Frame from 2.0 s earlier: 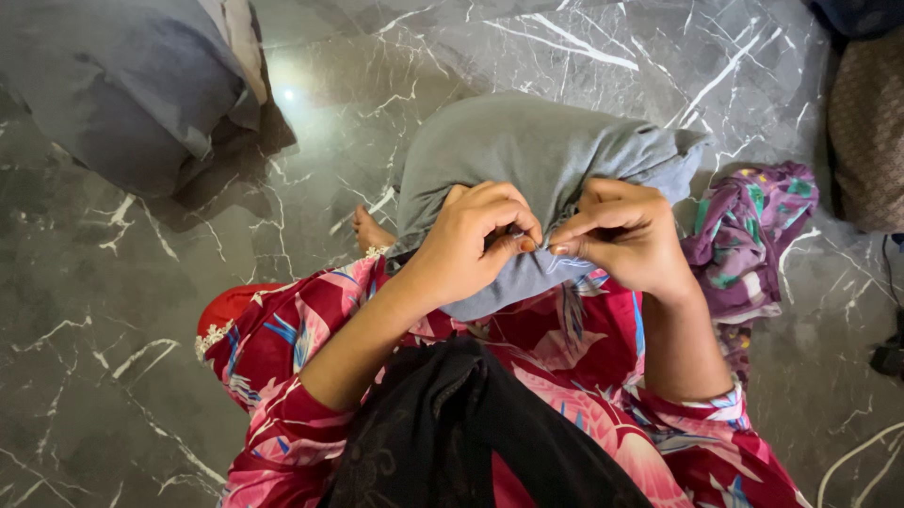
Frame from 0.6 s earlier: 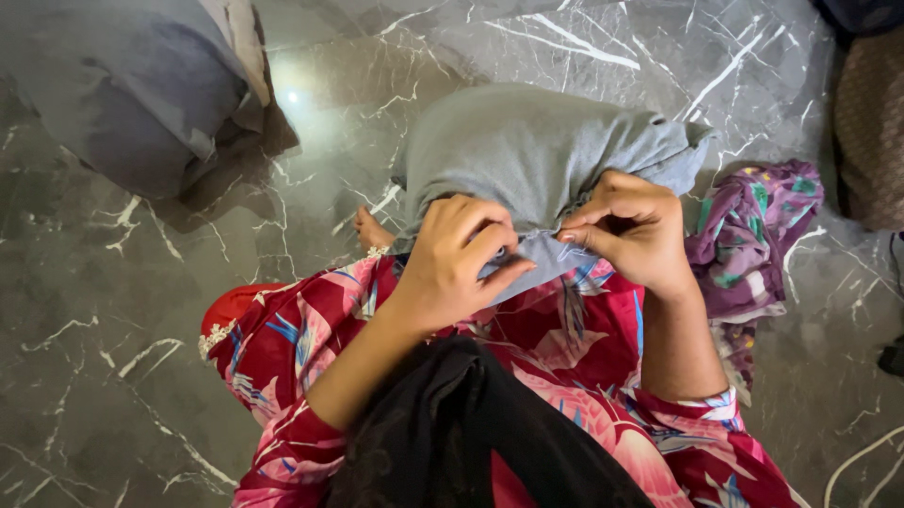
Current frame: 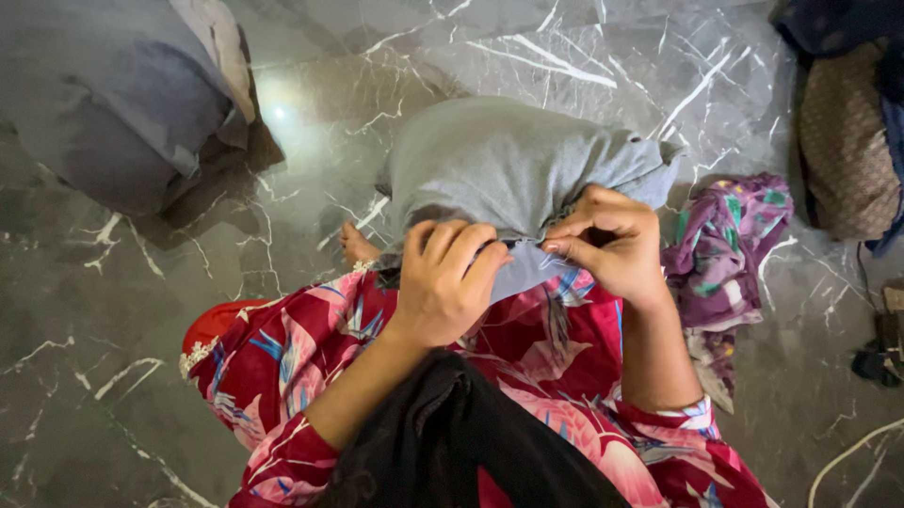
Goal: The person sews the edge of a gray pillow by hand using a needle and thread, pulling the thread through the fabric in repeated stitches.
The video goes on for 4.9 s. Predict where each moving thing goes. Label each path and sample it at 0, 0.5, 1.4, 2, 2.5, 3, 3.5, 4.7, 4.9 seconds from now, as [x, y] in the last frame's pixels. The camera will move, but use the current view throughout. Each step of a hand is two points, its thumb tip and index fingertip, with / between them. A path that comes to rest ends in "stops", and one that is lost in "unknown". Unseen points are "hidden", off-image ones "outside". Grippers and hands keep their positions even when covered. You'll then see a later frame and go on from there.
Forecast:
left hand: [508, 263]/[501, 249] [494, 245]/[494, 227] [501, 234]/[501, 221] [501, 233]/[499, 226] [500, 233]/[497, 224] [499, 230]/[494, 226] [498, 233]/[494, 229] [507, 253]/[489, 228] [505, 245]/[500, 229]
right hand: [547, 243]/[554, 232] [551, 233]/[549, 221] [548, 230]/[547, 225] [551, 237]/[541, 226] [539, 235]/[538, 227] [542, 234]/[540, 227] [534, 233]/[534, 228] [545, 234]/[545, 222] [544, 234]/[545, 223]

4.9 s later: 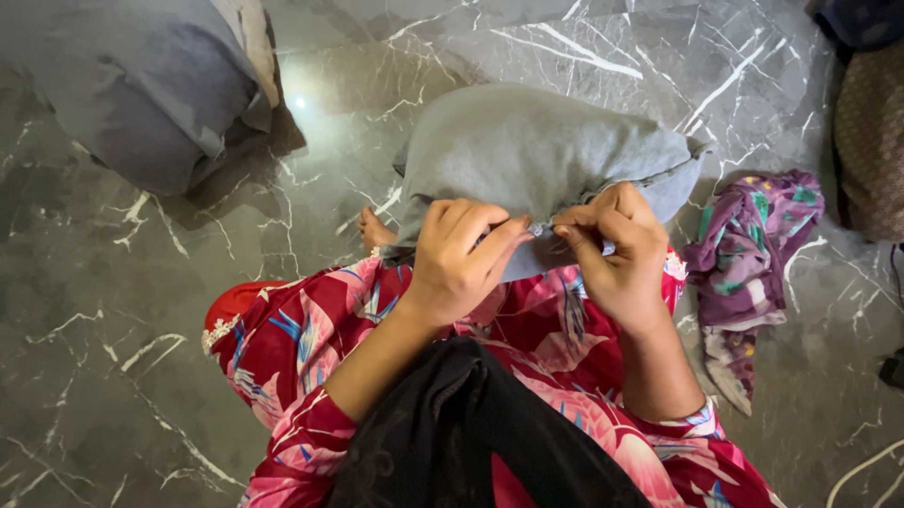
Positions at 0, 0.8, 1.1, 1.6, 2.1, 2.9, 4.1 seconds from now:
left hand: [525, 238]/[521, 221] [516, 244]/[522, 237] [517, 250]/[524, 245] [527, 252]/[523, 246] [526, 254]/[521, 240] [514, 233]/[509, 226] [508, 230]/[506, 206]
right hand: [564, 228]/[566, 217] [563, 242]/[561, 236] [555, 252]/[556, 249] [546, 258]/[550, 249] [556, 241]/[557, 234] [540, 240]/[544, 238] [564, 230]/[555, 215]

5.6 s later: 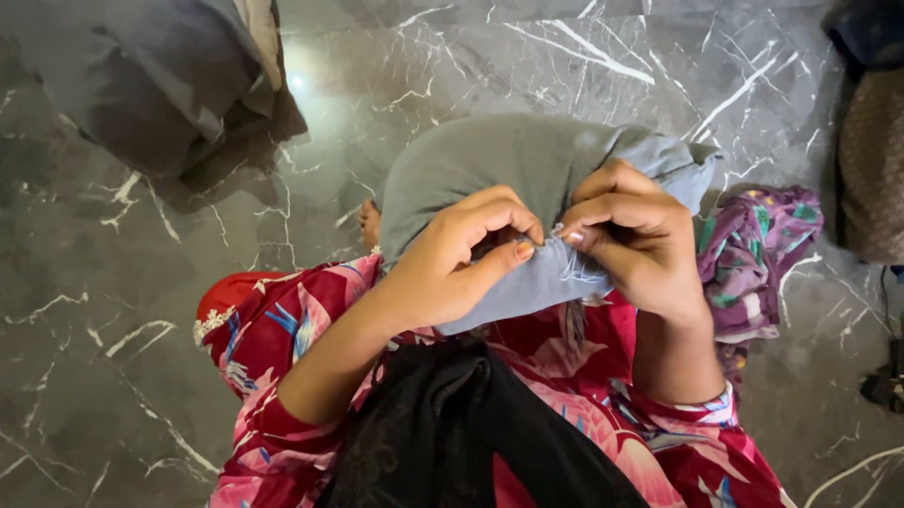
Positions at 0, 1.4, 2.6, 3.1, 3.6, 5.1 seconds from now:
left hand: [526, 254]/[533, 244] [522, 244]/[522, 236] [530, 236]/[526, 223] [514, 245]/[523, 227] [516, 266]/[521, 242] [535, 255]/[522, 215]
right hand: [571, 234]/[567, 229] [595, 238]/[589, 225] [572, 223]/[580, 211] [588, 228]/[589, 210] [596, 226]/[583, 206] [591, 227]/[584, 215]

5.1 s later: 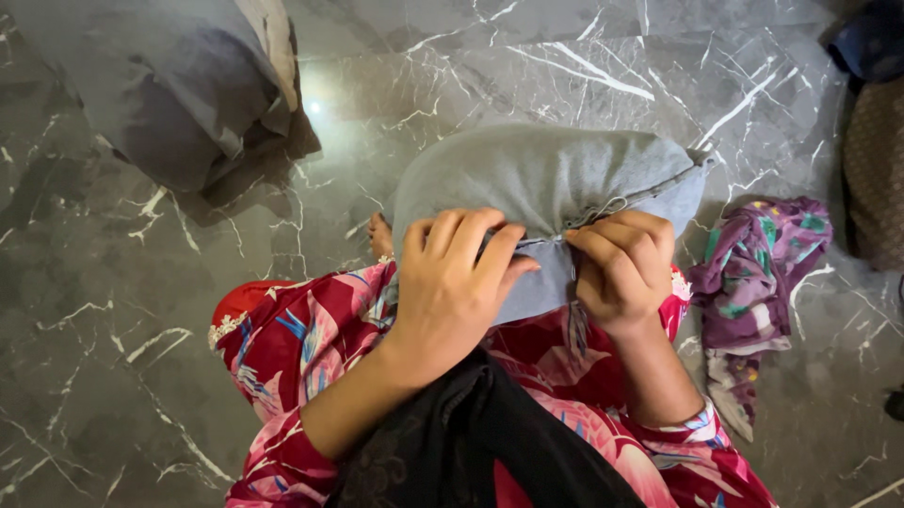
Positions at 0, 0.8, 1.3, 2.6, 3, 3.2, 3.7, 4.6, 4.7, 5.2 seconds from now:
left hand: [532, 270]/[517, 232] [519, 253]/[515, 246] [519, 250]/[513, 239] [506, 248]/[514, 230] [521, 253]/[521, 240] [524, 259]/[529, 243] [519, 254]/[511, 233] [512, 254]/[515, 250] [516, 255]/[516, 253] [526, 255]/[520, 252]
right hand: [587, 243]/[578, 231] [576, 248]/[571, 237] [564, 254]/[562, 240] [564, 238]/[567, 228] [567, 246]/[567, 238] [560, 242]/[559, 238] [561, 244]/[566, 238] [565, 249]/[561, 237] [563, 247]/[559, 237] [555, 246]/[550, 239]

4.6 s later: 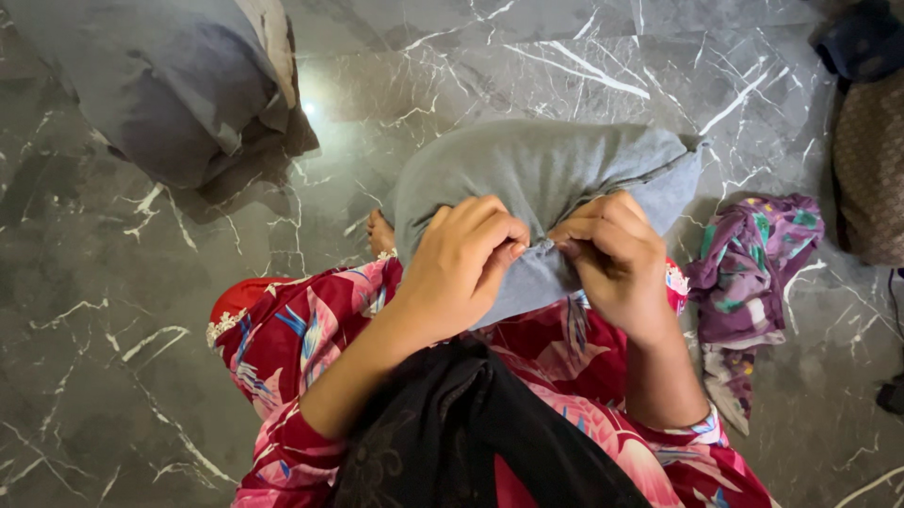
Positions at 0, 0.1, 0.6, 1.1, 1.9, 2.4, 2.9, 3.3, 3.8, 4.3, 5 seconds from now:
left hand: [512, 250]/[516, 245] [516, 250]/[517, 249] [526, 251]/[520, 247] [515, 257]/[515, 245] [515, 250]/[501, 246] [517, 262]/[509, 247] [515, 262]/[504, 243] [504, 252]/[496, 245] [499, 249]/[494, 244] [495, 243]/[489, 238] [501, 239]/[488, 229]
right hand: [564, 245]/[560, 233] [562, 243]/[558, 233] [554, 242]/[550, 235] [561, 237]/[563, 223] [569, 245]/[561, 229] [546, 266]/[554, 256] [544, 261]/[553, 251] [547, 266]/[555, 260] [546, 264]/[561, 268] [557, 266]/[559, 255] [554, 249]/[554, 236]

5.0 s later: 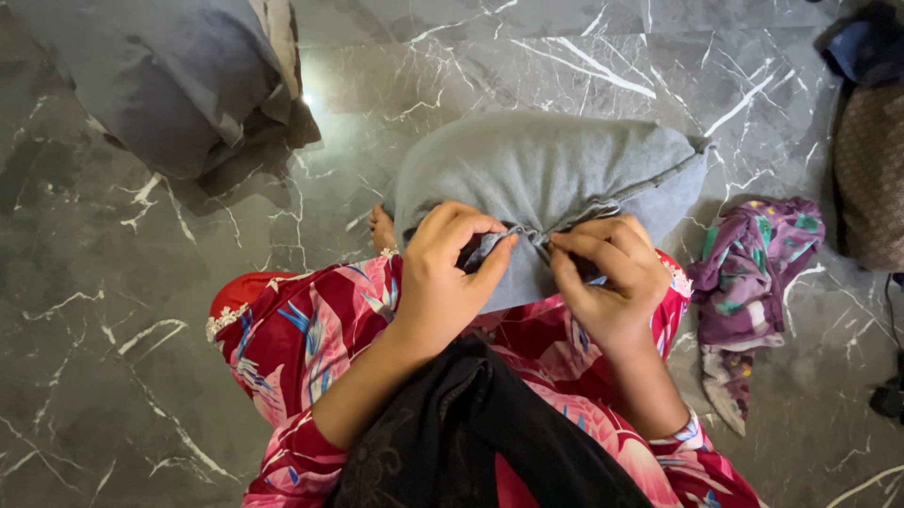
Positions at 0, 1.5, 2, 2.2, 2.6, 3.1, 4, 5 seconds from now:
left hand: [508, 238]/[494, 228] [511, 253]/[506, 238] [510, 252]/[507, 239] [510, 252]/[506, 238] [518, 259]/[515, 253] [521, 263]/[518, 257] [529, 252]/[524, 244] [550, 242]/[543, 235]
right hand: [560, 249]/[562, 237] [569, 251]/[562, 236] [571, 242]/[564, 233] [571, 239]/[561, 231] [562, 253]/[564, 248] [560, 259]/[558, 241] [570, 270]/[579, 251] [564, 252]/[565, 255]

